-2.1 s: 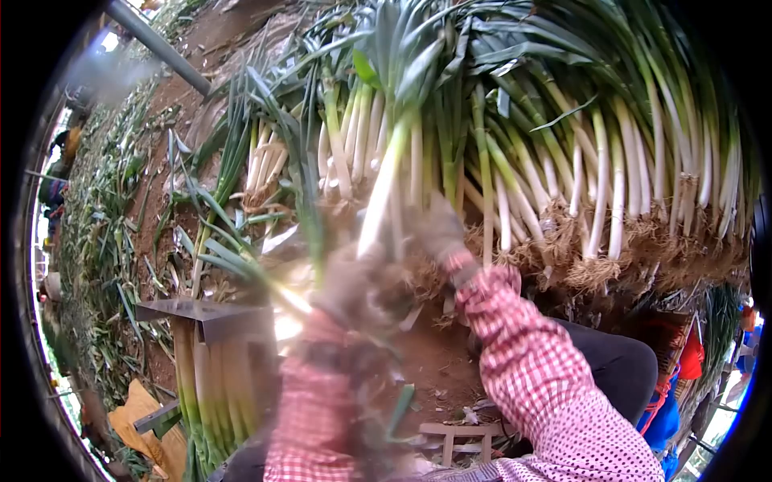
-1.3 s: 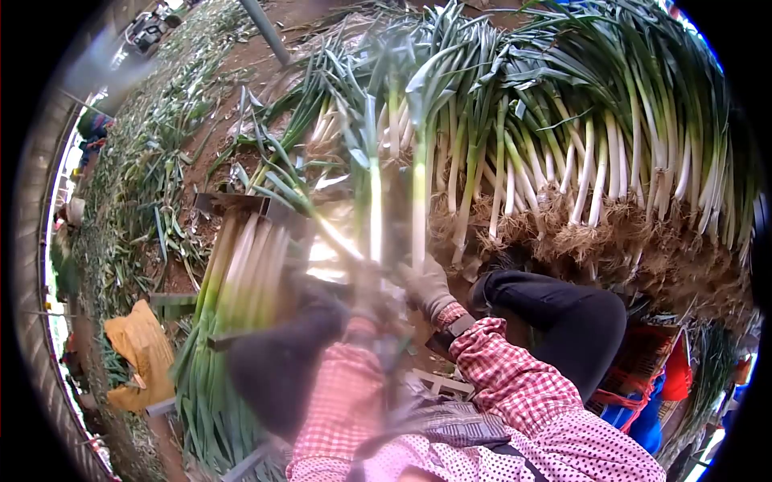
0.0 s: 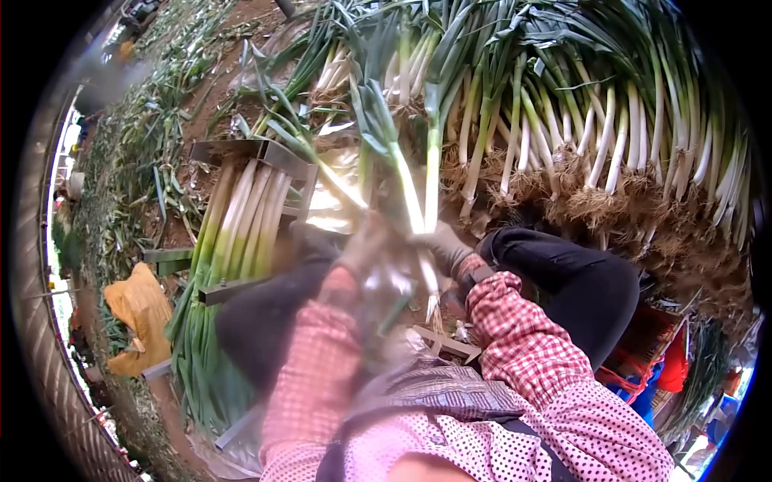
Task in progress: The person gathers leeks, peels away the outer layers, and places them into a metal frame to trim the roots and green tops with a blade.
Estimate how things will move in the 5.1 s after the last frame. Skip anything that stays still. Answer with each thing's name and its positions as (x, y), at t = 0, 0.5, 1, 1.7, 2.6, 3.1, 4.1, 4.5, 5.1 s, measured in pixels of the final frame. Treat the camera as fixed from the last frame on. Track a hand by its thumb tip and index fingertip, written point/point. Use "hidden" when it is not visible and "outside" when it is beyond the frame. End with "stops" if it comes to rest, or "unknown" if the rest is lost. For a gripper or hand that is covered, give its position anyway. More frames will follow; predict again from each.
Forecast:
thick leek with green leaves: (402, 165) (420, 187) (496, 284) (139, 305) (262, 271) (269, 260) hidden hidden hidden
thick leek with green leaves: (433, 157) (453, 187) (508, 267) (137, 290) (280, 270) (290, 257) hidden hidden hidden
slender leek with green leaves: (323, 169) (323, 169) (323, 169) hidden hidden hidden (292, 125) (150, 248) (220, 228)
long leek with green leaves: (367, 169) (367, 169) hidden hidden (354, 151) (355, 193) (233, 142) (194, 352) (231, 272)
left hand: (395, 234)/(391, 235) (406, 250)/(394, 235) (475, 236)/(518, 214) (118, 350)/(101, 332) (256, 290)/(247, 287) (287, 370)/(290, 370) (194, 399)/(183, 410) (188, 345)/(146, 330) (194, 239)/(199, 222)
right hand: (407, 239)/(409, 232) (439, 267)/(446, 257) (530, 430)/(523, 377) (177, 225)/(165, 222) (333, 218)/(334, 208) (367, 259)/(378, 256) (269, 309)/(267, 278) (180, 319)/(178, 318) (238, 195)/(231, 195)

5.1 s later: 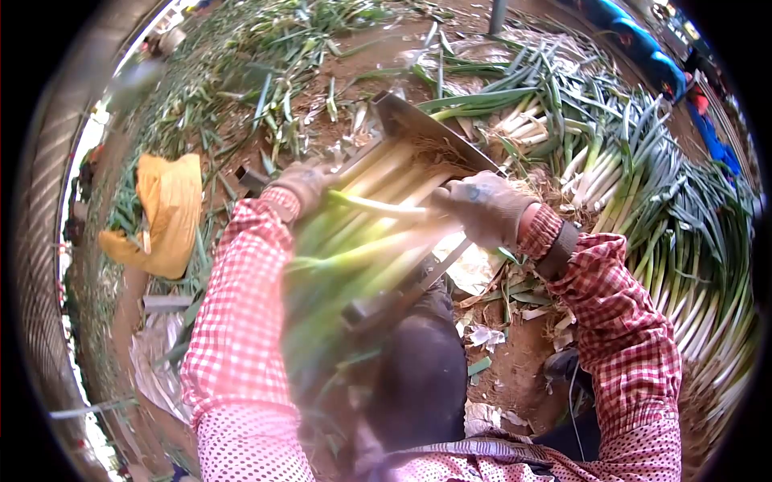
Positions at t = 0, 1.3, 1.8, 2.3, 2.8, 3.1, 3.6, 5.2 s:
slender leek with green leaves: (344, 199) (312, 215) (331, 256) (359, 256) (326, 271) (326, 271) (326, 271) hidden
long leek with green leaves: (338, 259) (316, 216) (338, 258) (367, 269) (342, 288) (342, 288) (342, 288) hidden
left hand: (322, 197)/(338, 181) (312, 280)/(305, 239) (345, 282)/(313, 271) (361, 282)/(333, 275) (274, 295)/(265, 300) (210, 339)/(207, 356) (225, 310)/(222, 321) (588, 277)/(582, 280)
right hand: (457, 212)/(443, 203) (503, 187)/(500, 172) (444, 189)/(430, 172) (401, 191)/(397, 170) (392, 196)/(390, 166) (394, 194)/(389, 163) (390, 196)/(388, 167) (580, 308)/(582, 311)

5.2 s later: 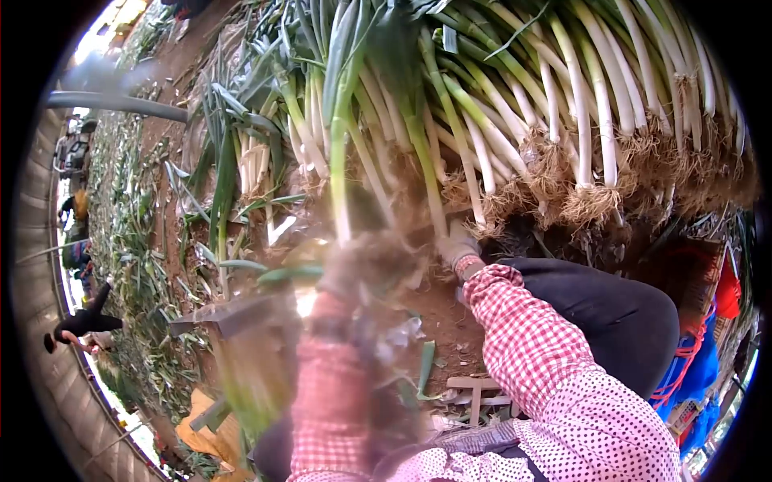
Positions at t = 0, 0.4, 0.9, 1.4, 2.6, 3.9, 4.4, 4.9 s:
bunch of slender leeks: (339, 175) (319, 195) (325, 201) (295, 225) (287, 256) outside (241, 460) (244, 412)
left hand: (378, 240)/(382, 244) (329, 258)/(337, 251) (354, 263)/(362, 253) (346, 289)/(345, 279) (336, 310)/(344, 302) (158, 479)/(125, 456) outside (262, 433)/(237, 430)
right hand: (439, 235)/(450, 228) (375, 209)/(387, 199) (380, 245)/(389, 242) (381, 242)/(392, 218) (350, 238)/(349, 236) unknown

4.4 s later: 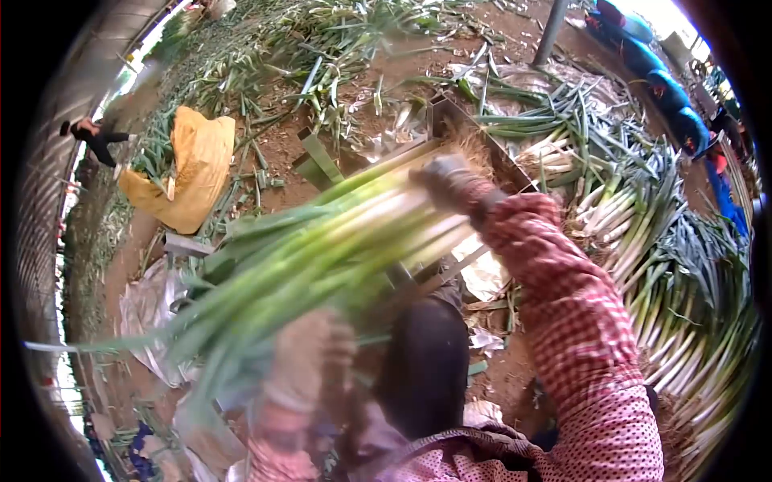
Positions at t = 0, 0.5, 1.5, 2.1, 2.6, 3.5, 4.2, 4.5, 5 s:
bunch of slender leeks: (326, 241) (359, 214) (392, 225) (392, 225) (392, 225) hidden hidden hidden hidden
pair of thick leeks: hidden hidden (652, 243) (614, 271) (604, 292) (692, 405) (337, 177) (349, 168) (317, 192)
left hand: (268, 275)/(263, 243) (348, 250)/(327, 210) (398, 178)/(383, 164) (563, 301)/(557, 304) (543, 331)/(543, 333) (694, 285)/(701, 284) (311, 207)/(295, 186) (318, 203)/(312, 184) (305, 194)/(286, 192)
right hand: (436, 183)/(420, 175) (452, 179)/(440, 155) (620, 263)/(621, 268) (567, 322)/(567, 324) (557, 345)/(557, 345) outside/(609, 471) (435, 147)/(429, 145) (425, 123)/(425, 120) (425, 131)/(429, 135)

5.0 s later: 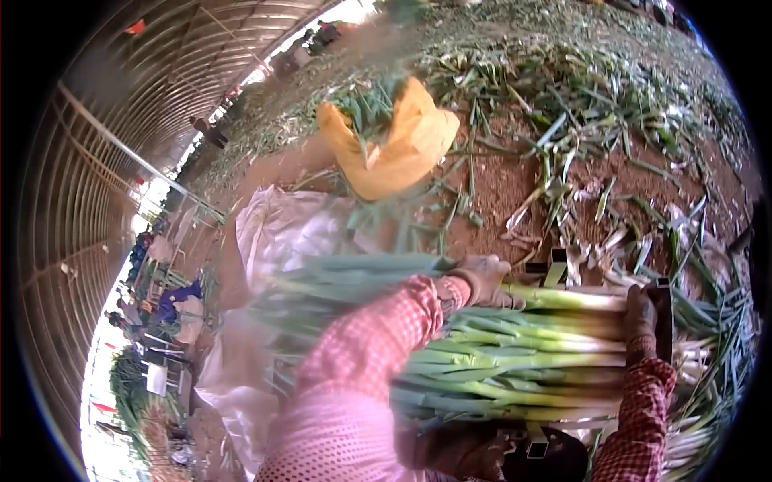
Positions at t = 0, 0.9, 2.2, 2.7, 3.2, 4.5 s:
pair of thick leeks: (525, 296) (517, 291) (570, 306) stops
left hand: (518, 300)/(498, 273) (484, 318)/(476, 290) (505, 332)/(510, 314) outside (663, 457)/(670, 443) outside
right hand: (633, 293)/(632, 297) (632, 296)/(632, 295) (625, 453)/(628, 450) outside outside unknown

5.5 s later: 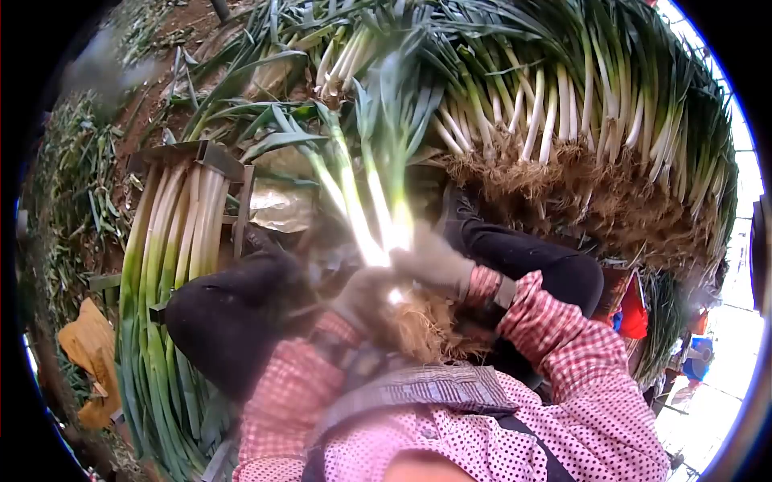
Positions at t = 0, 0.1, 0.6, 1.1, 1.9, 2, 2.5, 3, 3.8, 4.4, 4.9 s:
large bunch of leeks with roots: (374, 205) (359, 209) (371, 208) (355, 175) (377, 214) (371, 213) (368, 192) (439, 275) (464, 288) (38, 310) (66, 344)
left hand: (401, 278)/(417, 268) (401, 283)/(414, 273) (416, 280)/(444, 284) (404, 267)/(426, 280) (434, 275)/(460, 288) (442, 278)/(466, 290) (447, 294)/(451, 294) (413, 247)/(471, 258) (399, 224)/(446, 213) unknown
right hand: (397, 251)/(400, 236) (394, 266)/(393, 236) (430, 296)/(436, 274) (403, 148)/(418, 138) (464, 293)/(454, 264) (451, 262)/(449, 247) (413, 277)/(411, 280) (492, 395)/(481, 367) (523, 401)/(537, 377) (93, 265)/(37, 244) (151, 272)/(133, 272)

